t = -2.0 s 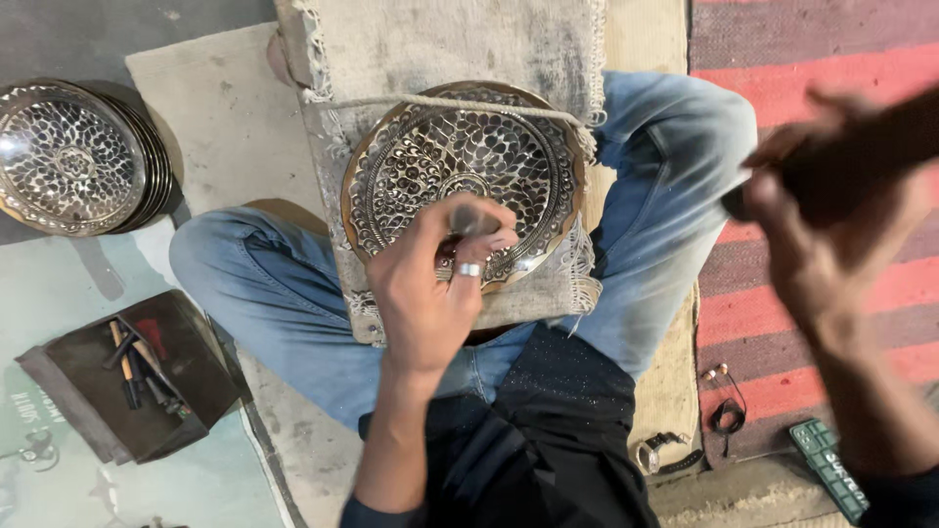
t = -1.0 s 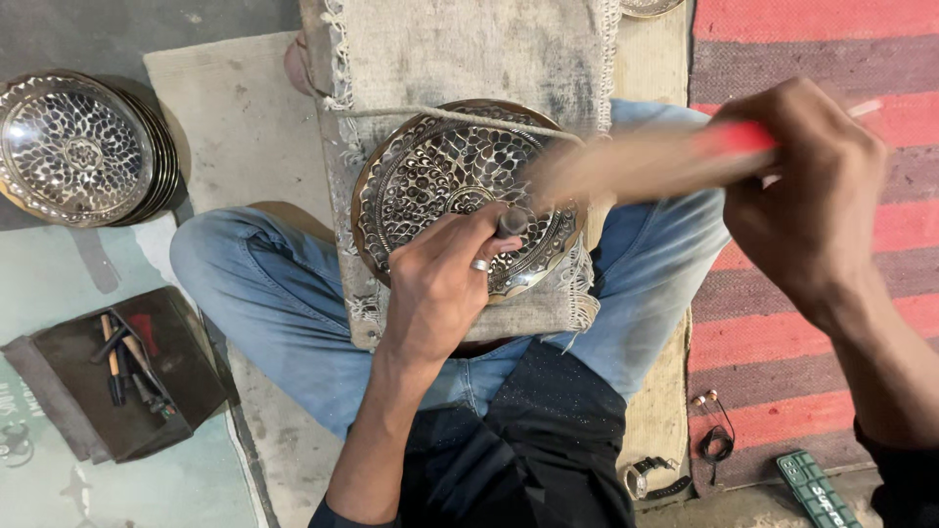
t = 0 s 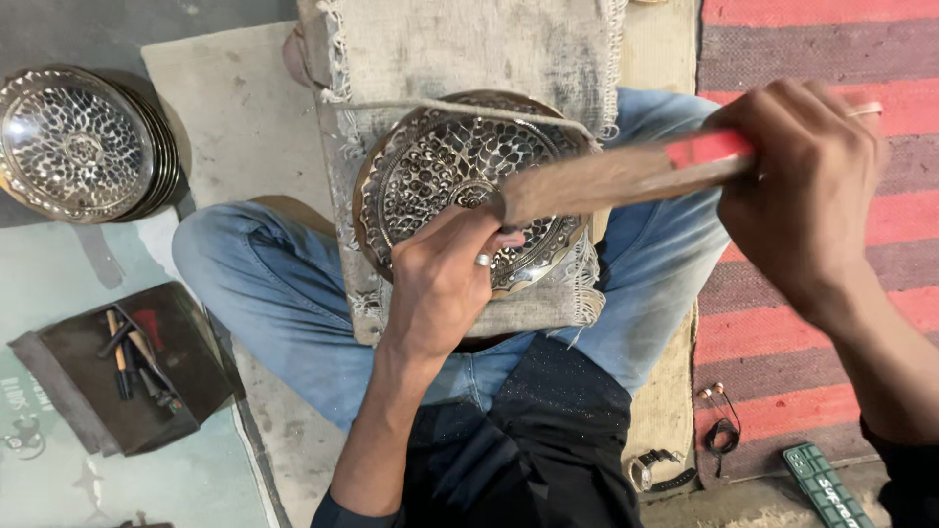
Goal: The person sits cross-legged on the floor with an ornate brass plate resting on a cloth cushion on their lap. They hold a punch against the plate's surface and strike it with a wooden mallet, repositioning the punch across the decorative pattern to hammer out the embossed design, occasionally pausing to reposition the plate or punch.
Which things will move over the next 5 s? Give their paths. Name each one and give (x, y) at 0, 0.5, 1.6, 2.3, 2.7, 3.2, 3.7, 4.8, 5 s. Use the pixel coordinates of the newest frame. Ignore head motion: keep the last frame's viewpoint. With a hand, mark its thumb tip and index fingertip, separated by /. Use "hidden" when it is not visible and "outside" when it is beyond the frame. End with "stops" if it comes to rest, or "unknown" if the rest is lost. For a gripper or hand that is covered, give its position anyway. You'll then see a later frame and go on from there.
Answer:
wooden mallet stick with red tape: (660, 166) (729, 140) (719, 155) (717, 172) (773, 150) (677, 182) (663, 181) (664, 177) (818, 143)
steel punch: (499, 214) (515, 220) (511, 227) (527, 222) (534, 221) (530, 221) (528, 218) (518, 217) (528, 213)
right hand: (733, 146)/(727, 139) (748, 149)/(739, 145) (767, 155)/(769, 143) (756, 174)/(751, 134) (716, 171)/(709, 138) (676, 170)/(684, 150) (668, 164)/(683, 158) (714, 161)/(711, 139) (689, 184)/(729, 140)

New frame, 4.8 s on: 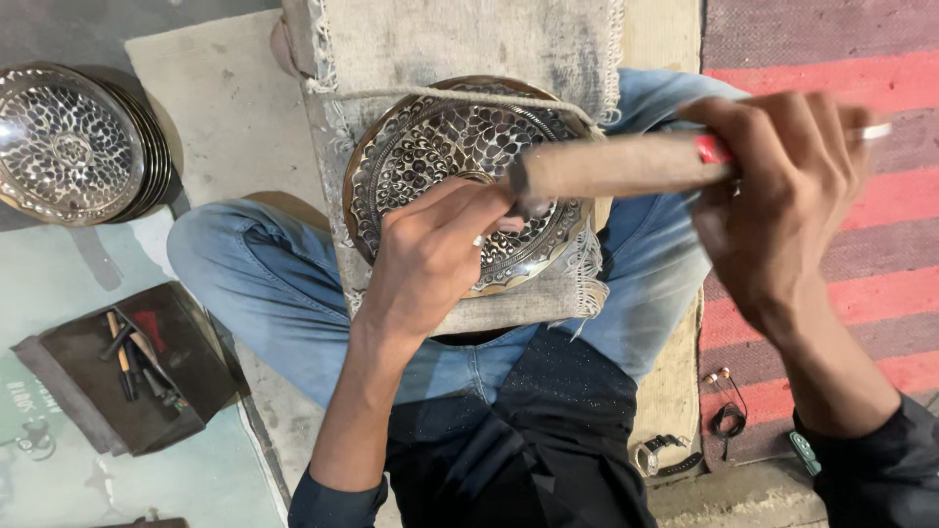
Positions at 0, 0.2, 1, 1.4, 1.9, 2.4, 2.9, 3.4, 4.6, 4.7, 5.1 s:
wooden mallet stick with red tape: (668, 161) (828, 122) (723, 251) (815, 172) (706, 184) (742, 175) (675, 192) (728, 174) (854, 107) (876, 78) (647, 91)
steel punch: (518, 207) (528, 203) (549, 214) (548, 212) (557, 214) (556, 212) (548, 211) (551, 211) (452, 223) (462, 226) (464, 219)
left hand: (483, 207)/(515, 175) (483, 214)/(515, 177) (501, 212)/(540, 192) (509, 206)/(545, 189) (510, 207)/(544, 190) (504, 202)/(546, 185) (504, 202)/(546, 185) (500, 198)/(544, 184) (479, 213)/(465, 208) (475, 219)/(470, 209) (470, 231)/(470, 204)
right hand: (720, 143)/(717, 120) (694, 167)/(735, 121) (676, 216)/(683, 217) (711, 172)/(728, 170) (690, 165)/(713, 167) (716, 176)/(720, 176) (713, 176)/(718, 184) (723, 186)/(730, 181) (797, 127)/(833, 66) (785, 125)/(810, 81) (740, 88)/(734, 29)

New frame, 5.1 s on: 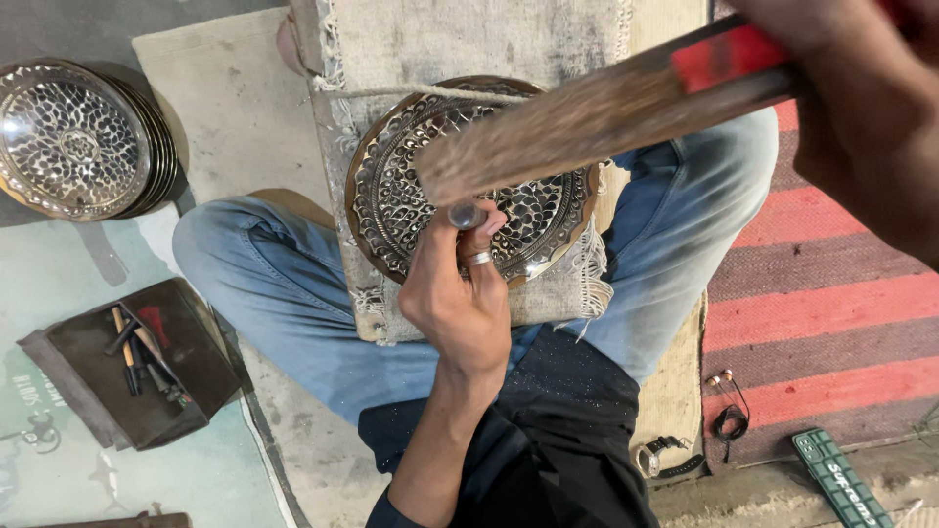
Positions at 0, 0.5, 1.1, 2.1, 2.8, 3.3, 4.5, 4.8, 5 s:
wooden mallet stick with red tape: (653, 91) (623, 130) (622, 131) (646, 122) (633, 141) (696, 88) (605, 152) (607, 138) (599, 145)
steel punch: (468, 217) hidden hidden (471, 221) (468, 230) (465, 237) hidden hidden hidden
left hand: (474, 230)/(475, 203) (473, 235)/(470, 207) (473, 244)/(477, 206) (473, 247)/(477, 208) (469, 232)/(469, 200) (490, 229)/(474, 222) stops
right hand: (747, 88)/(742, 29) (714, 113)/(679, 36) (741, 77)/(678, 38) (755, 88)/(726, 63) (739, 128)/(746, 85) (740, 128)/(749, 72) (725, 98)/(671, 51) (714, 82)/(663, 37) (708, 82)/(666, 34)

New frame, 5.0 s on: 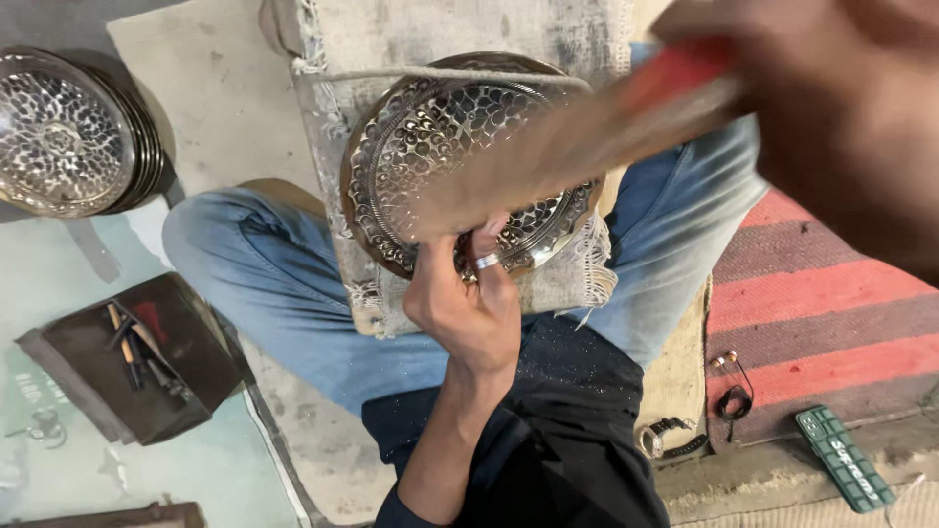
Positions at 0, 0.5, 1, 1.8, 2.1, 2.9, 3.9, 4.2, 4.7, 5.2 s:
wooden mallet stick with red tape: (602, 125) (628, 111) (611, 119) (687, 87) (680, 39) (627, 123) (687, 63) (636, 135) (751, 63) (909, 37)
steel punch: hidden (448, 225) (458, 225) (484, 229) (482, 224) (478, 227) (482, 223) (483, 227) (469, 225) (427, 267)
left hand: (478, 225)/(475, 208) (474, 220)/(473, 206) (477, 218)/(465, 204) (493, 239)/(495, 219) (488, 237)/(491, 213) (487, 251)/(493, 216) (479, 250)/(487, 212) (480, 239)/(489, 215) (483, 227)/(482, 213) (470, 246)/(434, 229)
right hand: (718, 53)/(674, 2) (757, 72)/(739, 50) (733, 95)/(724, 48) (768, 85)/(752, 30) (774, 75)/(748, 15) (735, 115)/(712, 60) (736, 126)/(700, 69) (725, 112)/(708, 57) (713, 112)/(714, 57) (756, 104)/(740, 49)

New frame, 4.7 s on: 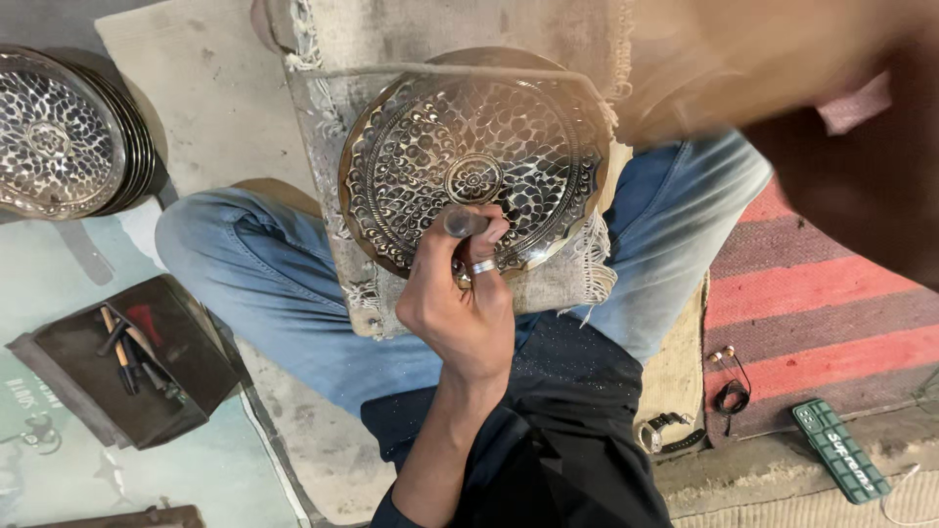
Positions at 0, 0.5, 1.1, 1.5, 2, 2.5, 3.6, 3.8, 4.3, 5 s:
wooden mallet stick with red tape: (748, 59) (906, 31) (673, 84) (603, 130) (574, 127) (595, 154) (627, 124) (706, 47) (888, 178) (818, 258)
steel punch: (467, 224) (425, 267) (472, 234) (473, 236) (470, 234) hidden (468, 232) (424, 252) (530, 213) (571, 213)
left hand: (481, 225)/(479, 212) (468, 245)/(431, 229) (496, 230)/(477, 220) (495, 231)/(474, 216) (494, 230)/(477, 216) (498, 239)/(485, 224) (490, 234)/(478, 221) (469, 238)/(440, 228) (518, 216)/(545, 181) (525, 208)/(598, 191)
right hand: (710, 108)/(711, 53) (754, 100)/(737, 44) (727, 88)/(707, 21) (709, 86)/(671, 22) (708, 112)/(633, 49) (727, 116)/(676, 62) (722, 98)/(720, 32) (749, 115)/(771, 27) (794, 194)/(850, 149) (689, 272)/(743, 233)

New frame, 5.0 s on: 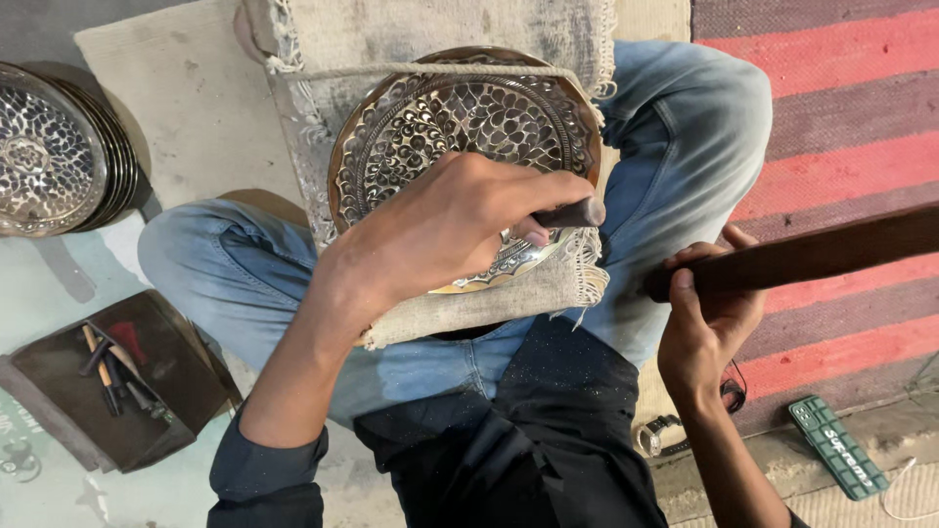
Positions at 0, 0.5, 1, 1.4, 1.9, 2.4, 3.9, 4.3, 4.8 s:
wooden mallet stick with red tape: (807, 254) (743, 245) (697, 254) (820, 241) (764, 225) (721, 231) (808, 165) (737, 175) (801, 158)
steel punch: (562, 216) (586, 236) (589, 237) (575, 217) (565, 216) stops
left hand: (516, 212)/(588, 193) (531, 214)/(613, 215) (530, 213)/(603, 213) (520, 210)/(591, 207) (521, 208)/(571, 190) (511, 210)/(565, 191) (523, 204)/(562, 197) (518, 206)/(558, 191) (519, 203)/(564, 189)
right hand: (680, 272)/(732, 232) (655, 279)/(698, 243) (673, 259)/(723, 238) (695, 261)/(761, 236) (694, 237)/(764, 204) (678, 233)/(730, 203) (703, 205)/(762, 172) (718, 195)/(761, 160) (702, 196)/(736, 187)

